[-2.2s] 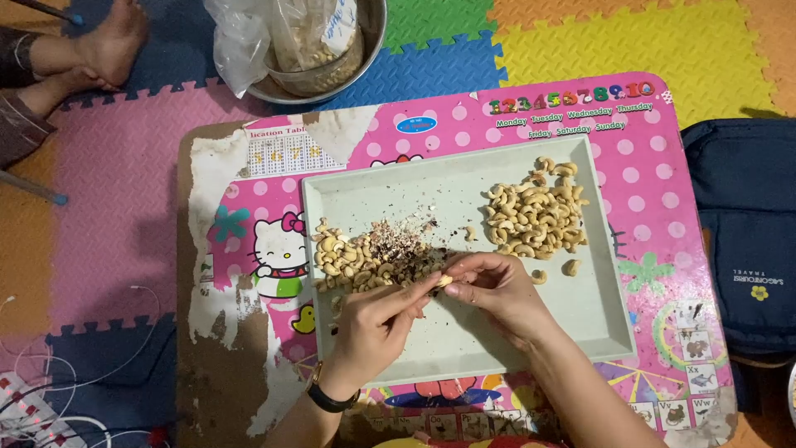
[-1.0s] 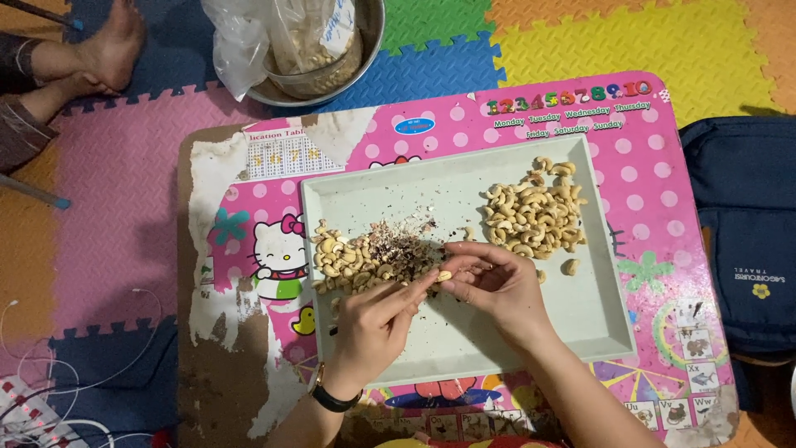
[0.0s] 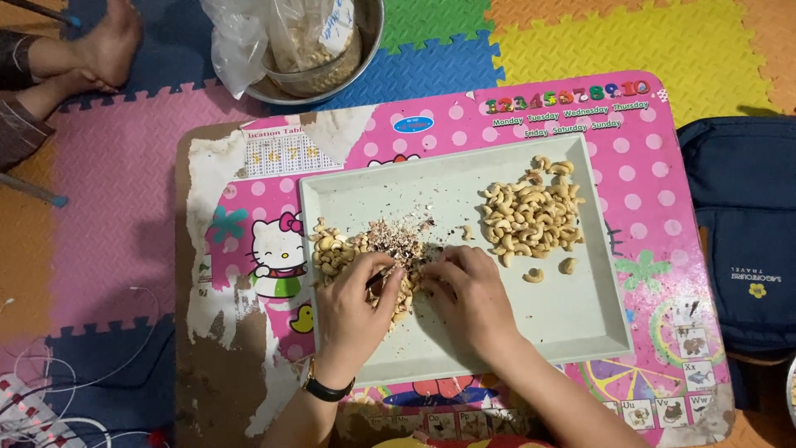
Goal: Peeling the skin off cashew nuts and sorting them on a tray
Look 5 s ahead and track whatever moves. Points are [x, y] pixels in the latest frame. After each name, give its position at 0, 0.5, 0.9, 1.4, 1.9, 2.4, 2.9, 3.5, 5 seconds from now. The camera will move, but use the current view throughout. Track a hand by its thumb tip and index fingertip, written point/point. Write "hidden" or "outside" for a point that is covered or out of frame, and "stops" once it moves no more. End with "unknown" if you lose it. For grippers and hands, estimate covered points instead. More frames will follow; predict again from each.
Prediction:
small dark peeling knife: [378, 280] [404, 279] [413, 284] hidden hidden hidden hidden hidden hidden
left hand: [398, 270]/[391, 260] [406, 286]/[414, 256] [416, 294]/[425, 260] [417, 294]/[434, 260] [415, 292]/[435, 258] [411, 284]/[434, 255] [414, 284]/[427, 256] [417, 292]/[433, 259] [408, 287]/[437, 263]
right hand: [429, 289]/[425, 272] [444, 276]/[431, 264] [449, 287]/[435, 264] [448, 288]/[436, 269] [447, 284]/[438, 266] [449, 280]/[437, 264] [448, 280]/[431, 261] [443, 289]/[432, 266] [444, 288]/[440, 266]

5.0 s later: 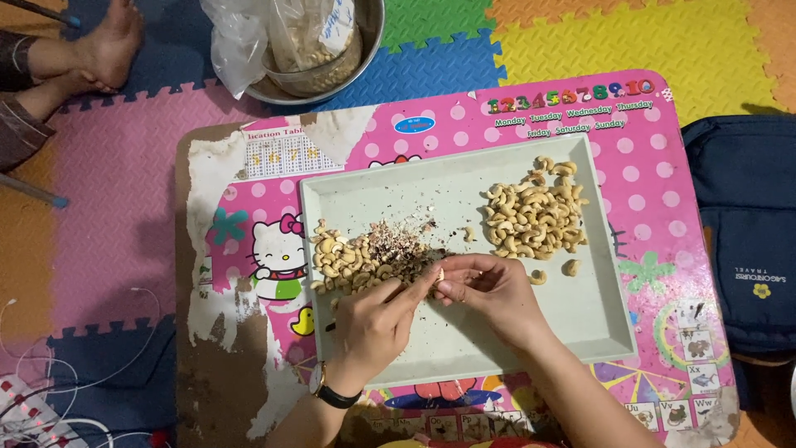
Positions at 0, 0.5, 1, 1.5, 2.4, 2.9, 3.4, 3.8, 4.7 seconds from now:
left hand: [408, 290]/[437, 267] [415, 297]/[436, 264] [411, 294]/[435, 270] [419, 298]/[435, 265] [411, 299]/[432, 280] [416, 301]/[436, 270] [417, 303]/[435, 268] [409, 295]/[433, 270] [409, 300]/[433, 272]

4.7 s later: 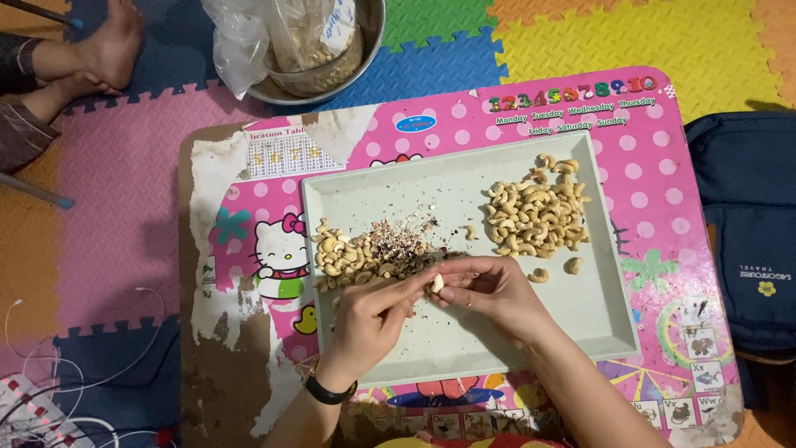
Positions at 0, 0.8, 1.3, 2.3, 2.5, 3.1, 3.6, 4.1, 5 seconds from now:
small dark peeling knife: [415, 294] [416, 292] [416, 291] [412, 292] [412, 291] [404, 287] [397, 283] [415, 295] hidden
left hand: [409, 298]/[432, 270] [408, 290]/[434, 266] [415, 299]/[432, 267] [412, 296]/[430, 270] [417, 297]/[428, 268] [409, 292]/[427, 265] [406, 286]/[406, 275] [419, 301]/[433, 260] [408, 285]/[430, 264]
right hand: [445, 300]/[435, 271] [445, 298]/[434, 271] [442, 296]/[437, 275] [442, 298]/[439, 277] [443, 296]/[440, 278] [441, 296]/[438, 278] [450, 280]/[433, 263] [450, 284]/[439, 269] [452, 287]/[438, 274]

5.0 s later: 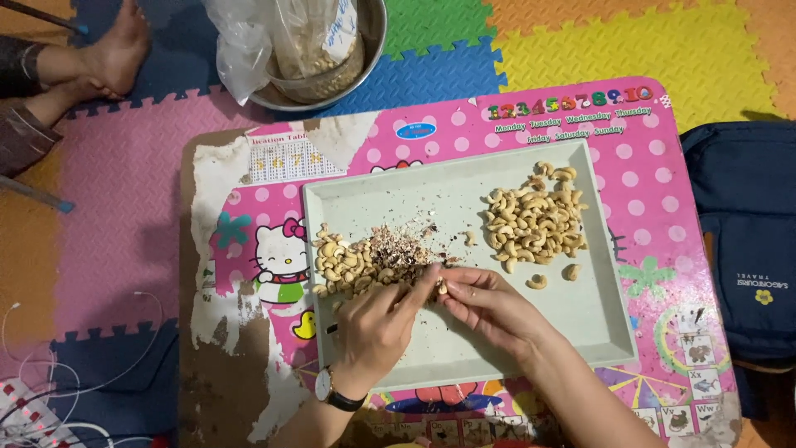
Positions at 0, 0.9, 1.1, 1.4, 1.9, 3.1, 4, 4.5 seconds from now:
cashew nut with dark skin patches: [440, 287] [437, 282] [437, 283] [436, 284] [436, 279] [434, 277] [434, 278] [443, 268]
left hand: [410, 286]/[433, 266] [423, 298]/[432, 257] [425, 299]/[433, 258] [420, 295]/[434, 263] [424, 295]/[423, 250] [418, 291]/[428, 253] [417, 287]/[433, 257] [420, 292]/[434, 257]
right hand: [453, 290]/[439, 276] [450, 297]/[438, 272] [448, 296]/[439, 273] [446, 298]/[439, 278] [446, 294]/[439, 271] [440, 297]/[435, 269] [440, 296]/[439, 278] [456, 271]/[443, 261]

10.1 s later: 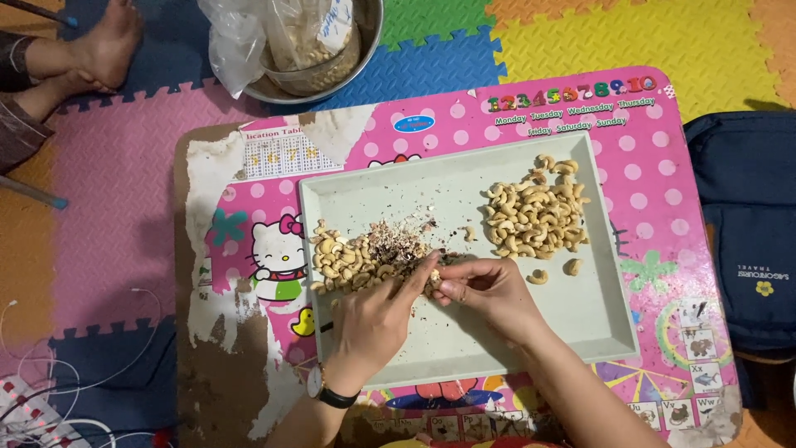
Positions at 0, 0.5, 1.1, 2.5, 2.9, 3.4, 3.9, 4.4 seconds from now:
small dark peeling knife: hidden hidden [419, 293] [418, 294] [414, 292] [410, 286] [406, 282] [412, 294]
left hand: [408, 286]/[434, 254] [422, 290]/[434, 256] [421, 295]/[434, 253] [419, 297]/[436, 258] [417, 294]/[431, 254] [415, 293]/[435, 259] [414, 293]/[422, 256] [421, 300]/[432, 250]

